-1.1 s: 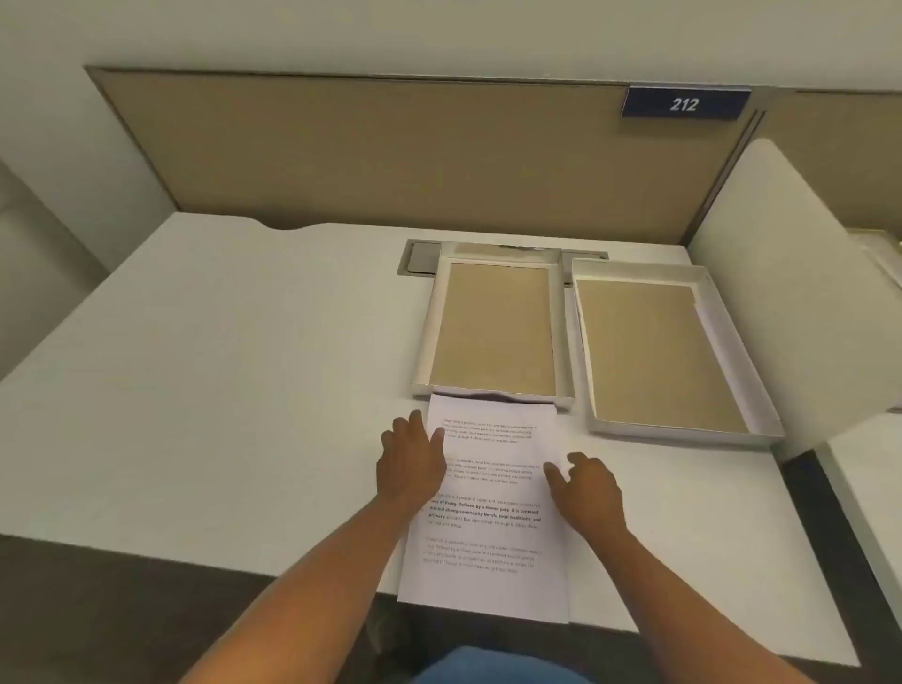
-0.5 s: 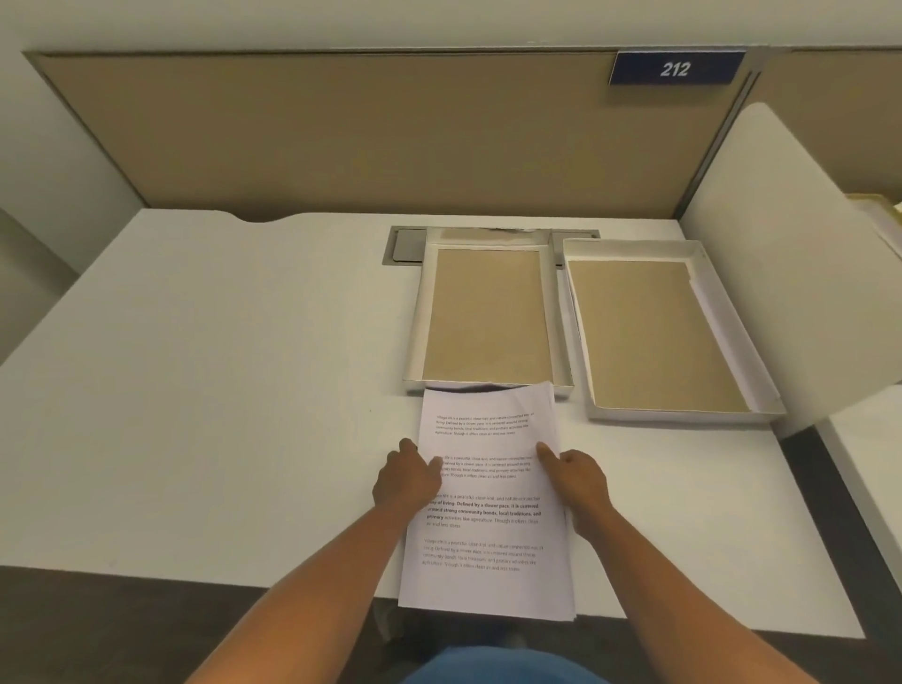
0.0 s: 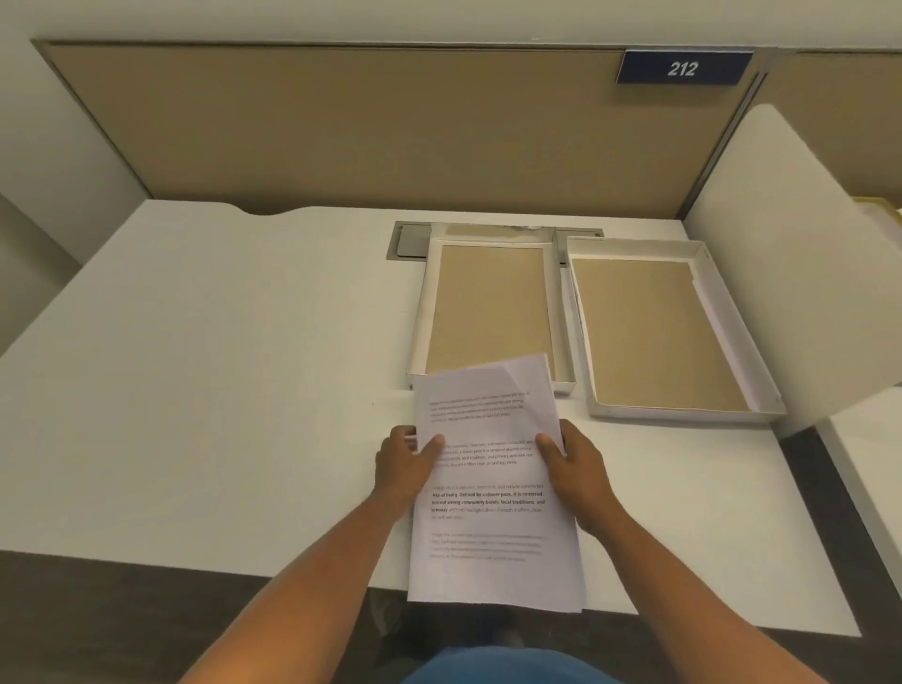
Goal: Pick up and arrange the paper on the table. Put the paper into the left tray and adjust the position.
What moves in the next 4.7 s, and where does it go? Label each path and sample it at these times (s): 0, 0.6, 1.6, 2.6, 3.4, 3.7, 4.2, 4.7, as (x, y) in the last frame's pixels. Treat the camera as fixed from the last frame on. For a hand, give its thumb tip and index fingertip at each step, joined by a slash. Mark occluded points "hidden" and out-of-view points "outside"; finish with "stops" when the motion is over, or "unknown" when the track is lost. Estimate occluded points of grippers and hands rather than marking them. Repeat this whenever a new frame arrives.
stack of printed paper: (492, 479) (516, 404) (509, 372) (496, 297) (493, 303) stops
left hand: (441, 433)/(419, 430) (473, 388)/(471, 386) (467, 403)/(459, 388) (474, 314)/(464, 312) (472, 326)/(443, 318) (471, 323)/(437, 317) (474, 365)/(432, 323) (454, 365)/(435, 334)
right hand: (541, 433)/(536, 429) (574, 397)/(587, 371) (543, 405)/(554, 385) (530, 298)/(542, 307) (533, 306)/(544, 310) (526, 306)/(545, 308) (530, 364)/(551, 348) (539, 375)/(545, 363)

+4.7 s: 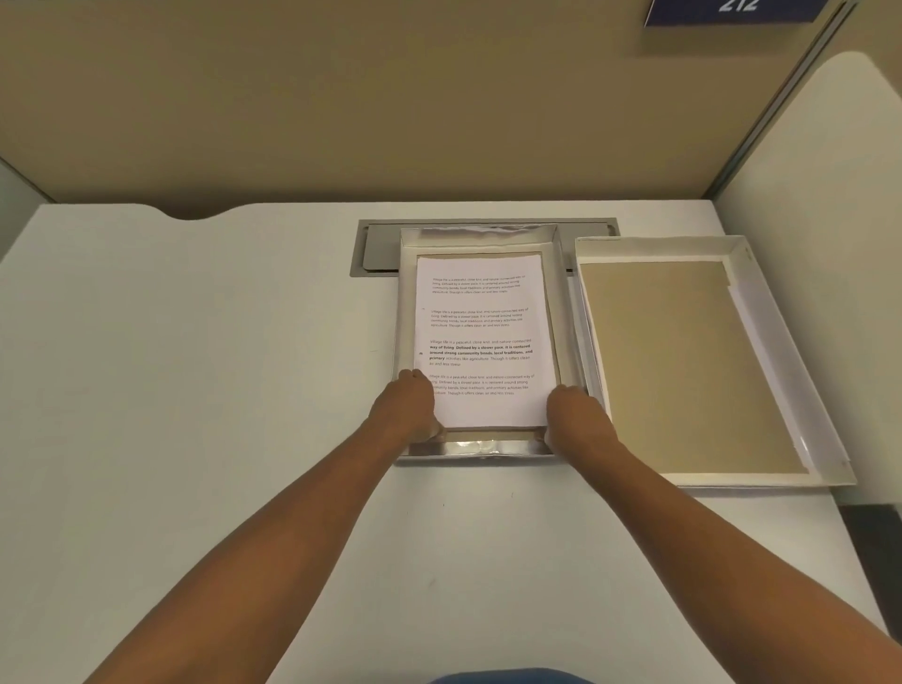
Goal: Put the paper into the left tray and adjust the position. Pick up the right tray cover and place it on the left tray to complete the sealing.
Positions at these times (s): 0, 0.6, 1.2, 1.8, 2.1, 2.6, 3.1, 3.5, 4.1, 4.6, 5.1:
white box lid with floral patches: (698, 357) (698, 357) (698, 357) (698, 357) (698, 357) (698, 357) (697, 360) (725, 345) (625, 191) (497, 278) (487, 314)
left hand: (441, 429)/(417, 384) (469, 412)/(422, 385) (439, 280)/(417, 255) (417, 275)/(418, 264) (416, 277)/(417, 267) (428, 282)/(415, 268) (453, 332)/(441, 318) (475, 348)/(462, 324) (509, 299)/(520, 315) (378, 319)/(407, 352) (387, 337)/(385, 367)
right hand: (548, 439)/(554, 421) (542, 413)/(567, 396) (544, 273)/(555, 266) (532, 267)/(537, 262) (531, 265)/(539, 258) (575, 309)/(590, 307) (614, 400)/(607, 399) (684, 342)/(684, 366) (895, 97)/(857, 110) (610, 294)/(601, 322) (571, 344)/(588, 360)

